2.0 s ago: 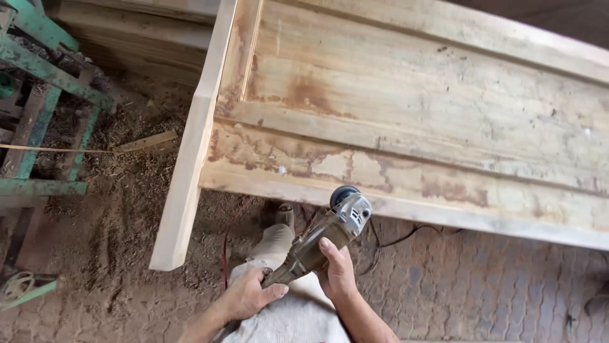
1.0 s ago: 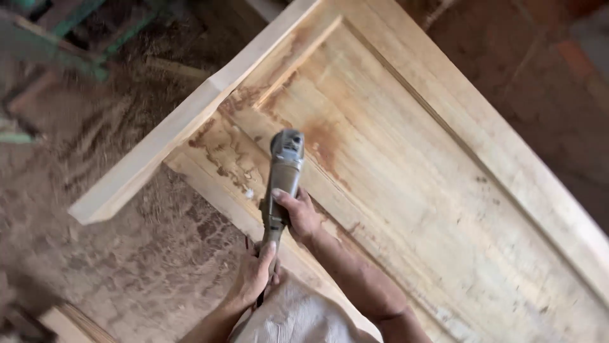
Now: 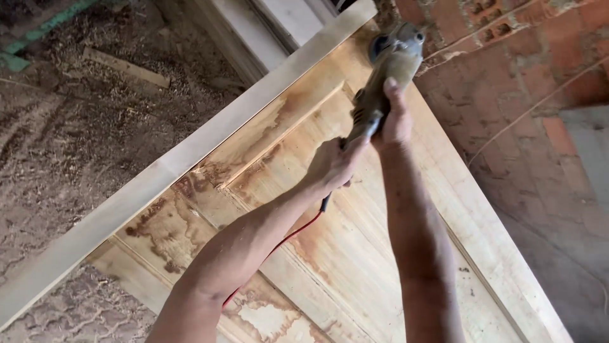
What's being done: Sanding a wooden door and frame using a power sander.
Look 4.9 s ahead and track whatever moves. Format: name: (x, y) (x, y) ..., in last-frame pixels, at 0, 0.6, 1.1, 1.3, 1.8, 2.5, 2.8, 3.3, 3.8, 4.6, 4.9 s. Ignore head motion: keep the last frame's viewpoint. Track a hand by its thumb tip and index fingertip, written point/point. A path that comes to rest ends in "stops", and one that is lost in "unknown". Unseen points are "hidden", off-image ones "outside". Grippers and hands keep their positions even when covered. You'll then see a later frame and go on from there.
olive and silver power sander with red cord: (387, 81) (367, 78) (241, 175) (226, 198) (198, 237) (228, 248) (238, 252) (265, 188) (202, 227) (371, 88) (407, 64)
left hand: (370, 141)/(353, 161) (352, 139)/(342, 165) (237, 234)/(241, 253) (225, 262)/(228, 280) (208, 298)/(223, 320) (238, 305)/(243, 330) (249, 316)/(255, 339) (270, 252)/(268, 279) (207, 295)/(224, 314) (356, 142)/(344, 171) (393, 114)/(380, 140)
right hand: (387, 79)/(378, 81) (364, 77)/(356, 82) (225, 183)/(235, 175) (205, 212)/(220, 200) (175, 260)/(190, 244) (206, 274)/(215, 260) (218, 281)/(227, 258) (246, 209)/(257, 197) (171, 257)/(189, 236) (371, 95)/(357, 92) (413, 64)/(396, 63)

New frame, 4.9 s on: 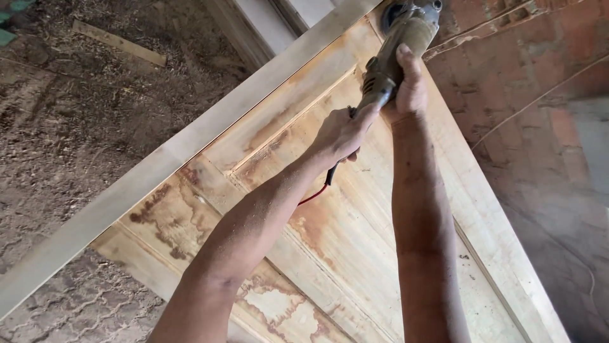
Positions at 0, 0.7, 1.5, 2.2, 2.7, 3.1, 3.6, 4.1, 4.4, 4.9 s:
olive and silver power sander with red cord: (398, 51) (208, 190) (366, 83) (372, 61) (260, 122) (168, 192) (331, 112) (407, 181) (467, 279) (480, 316)
left hand: (379, 109)/(363, 136) (206, 261)/(211, 287) (348, 142)/(329, 165) (351, 124)/(342, 149) (244, 189)/(239, 215) (154, 263)/(170, 292) (289, 169)/(273, 199) (365, 213)/(345, 228) (434, 295)/(410, 300) (457, 340)/outside
right hand: (404, 51)/(388, 48) (177, 209)/(197, 196) (364, 77)/(358, 78) (375, 62)/(363, 56) (243, 126)/(249, 122) (139, 209)/(168, 194) (316, 109)/(313, 110) (394, 185)/(379, 187) (464, 281)/(446, 276) (467, 307)/(456, 303)

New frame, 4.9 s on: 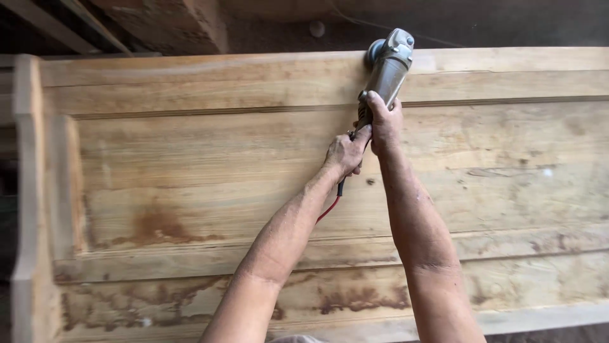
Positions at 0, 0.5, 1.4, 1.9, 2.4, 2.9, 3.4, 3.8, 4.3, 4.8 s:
olive and silver power sander with red cord: (383, 84) (153, 101) (90, 132) (320, 99) (276, 105) (52, 145) (155, 116) (392, 110) (343, 109) (91, 133)
left hand: (371, 127)/(363, 164) (157, 150)/(177, 177) (91, 176)/(122, 199) (308, 145)/(309, 164) (272, 153)/(276, 178) (58, 191)/(89, 211) (157, 159)/(180, 184) (373, 147)/(368, 173) (328, 151)/(326, 181) (95, 182)/(123, 204)
right hand: (370, 92)/(380, 96) (138, 123)/(165, 110) (72, 155)/(121, 126) (302, 113)/(317, 107) (252, 121)/(271, 115) (43, 173)/(83, 140) (132, 136)/(172, 109) (378, 119)/(388, 114) (321, 118)/(337, 113) (80, 156)/(117, 125)

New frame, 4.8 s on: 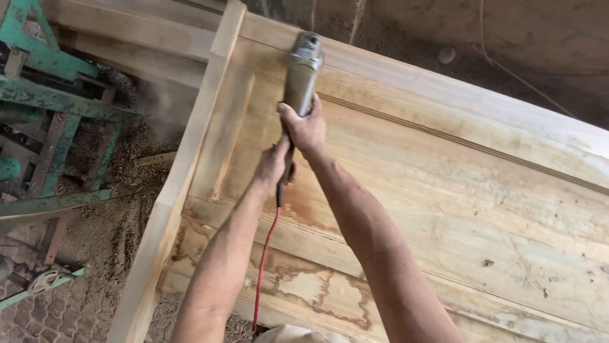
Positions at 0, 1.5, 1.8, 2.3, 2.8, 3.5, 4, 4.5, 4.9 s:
olive and silver power sander with red cord: (298, 91) (565, 204) (476, 160) (281, 97) (304, 124) (541, 217) (386, 150) (252, 103) (421, 145)
left hand: (287, 136)/(293, 163) (534, 232)/(502, 257) (444, 196)/(429, 220) (276, 145)/(283, 169) (291, 170)/(296, 195) (501, 240)/(476, 255) (364, 191)/(356, 210) (242, 155)/(249, 174) (388, 185)/(378, 201)
right hand: (278, 106)/(308, 89) (541, 202)/(542, 200) (448, 162)/(470, 158) (260, 117)/(281, 108) (283, 141)/(313, 123) (526, 219)/(526, 220) (364, 159)/(378, 156) (234, 124)/(261, 110) (418, 168)/(423, 148)

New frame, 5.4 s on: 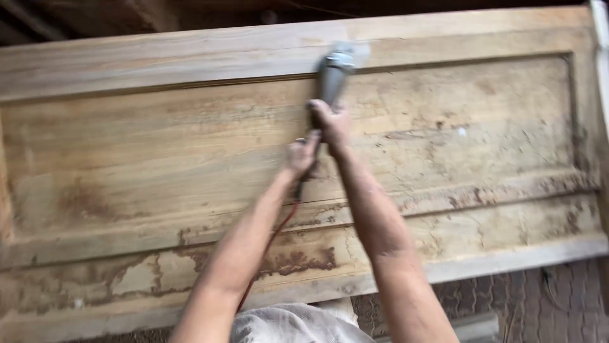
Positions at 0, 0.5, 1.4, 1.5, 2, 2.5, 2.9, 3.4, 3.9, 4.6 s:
olive and silver power sander with red cord: (327, 95) (210, 100) (547, 96) (576, 94) outside (597, 111) (513, 210) (518, 253) (533, 244) (531, 246)
left hand: (312, 145)/(318, 132) (210, 139)/(230, 165) (515, 137)/(503, 160) (540, 131)/(524, 155) outside/(590, 125) (564, 132)/(535, 151) (468, 219)/(447, 236) (465, 254)/(446, 269) (475, 252)/(454, 275) (481, 257)/(462, 278)
right hand: (314, 104)/(323, 99) (191, 122)/(214, 104) (538, 103)/(531, 98) (562, 99)/(553, 98) outside (596, 114)/(567, 109) (524, 214)/(503, 209) (549, 256)/(523, 240) (568, 256)/(546, 238) (544, 255)/(538, 242)

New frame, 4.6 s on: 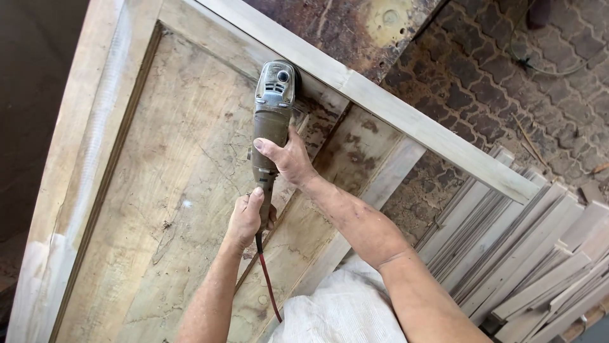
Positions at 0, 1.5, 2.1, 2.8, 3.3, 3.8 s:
olive and silver power sander with red cord: (270, 129) (280, 170) (297, 179) (270, 118) outside (77, 30)
left hand: (258, 187)/(273, 214) (254, 226)/(256, 247) (269, 229)/(266, 252) (246, 168)/(243, 193) (58, 34)/(86, 53) (86, 104)/(114, 126)
right hand: (249, 147)/(258, 128) (246, 182)/(257, 163) (279, 193)/(284, 179) (258, 123)/(262, 116) outside (39, 35)/(61, 26)

